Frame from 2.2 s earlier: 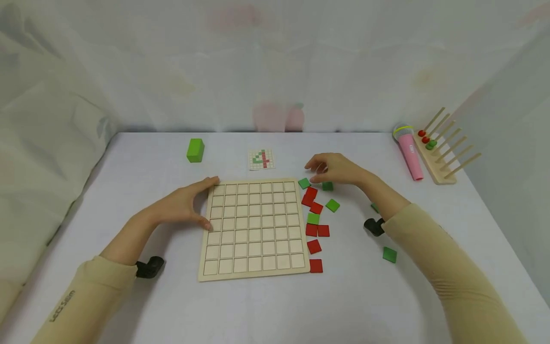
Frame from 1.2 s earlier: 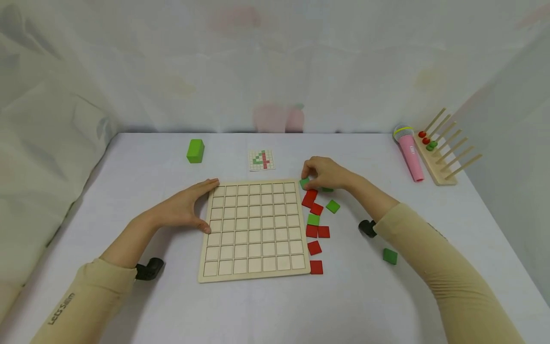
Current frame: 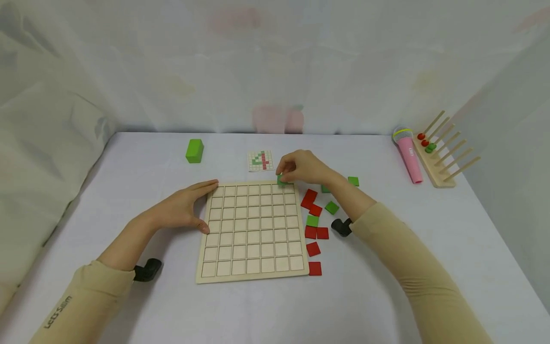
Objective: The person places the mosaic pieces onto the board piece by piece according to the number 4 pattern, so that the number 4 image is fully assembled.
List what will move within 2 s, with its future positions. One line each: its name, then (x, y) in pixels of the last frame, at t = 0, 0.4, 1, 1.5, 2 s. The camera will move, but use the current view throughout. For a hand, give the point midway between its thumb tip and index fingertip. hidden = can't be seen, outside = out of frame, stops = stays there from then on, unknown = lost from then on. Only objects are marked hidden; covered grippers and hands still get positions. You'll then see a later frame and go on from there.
green square tile: (282, 181) (270, 184) (266, 188) stops
right hand: (273, 179) (261, 181) (257, 185) stops

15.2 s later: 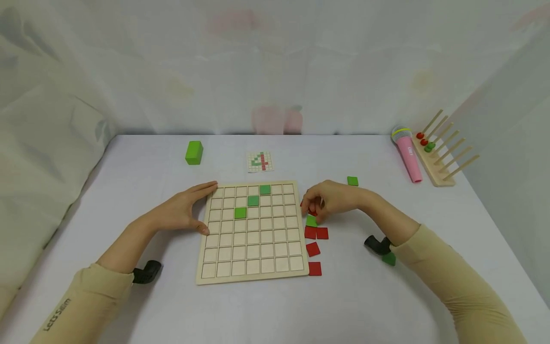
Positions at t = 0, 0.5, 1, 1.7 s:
lime green square tile: (312, 221) (312, 221) (313, 220) (281, 210)
right hand: (304, 220) (306, 224) (307, 224) (273, 211)

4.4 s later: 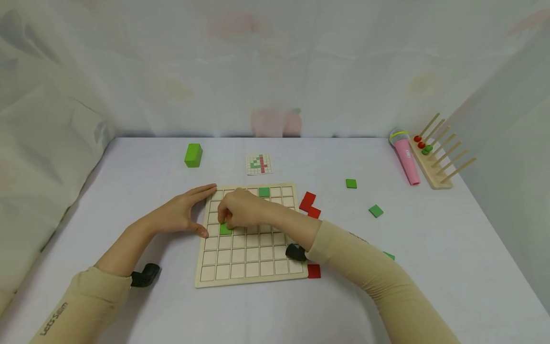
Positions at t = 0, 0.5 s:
right hand: (217, 225) (238, 196)

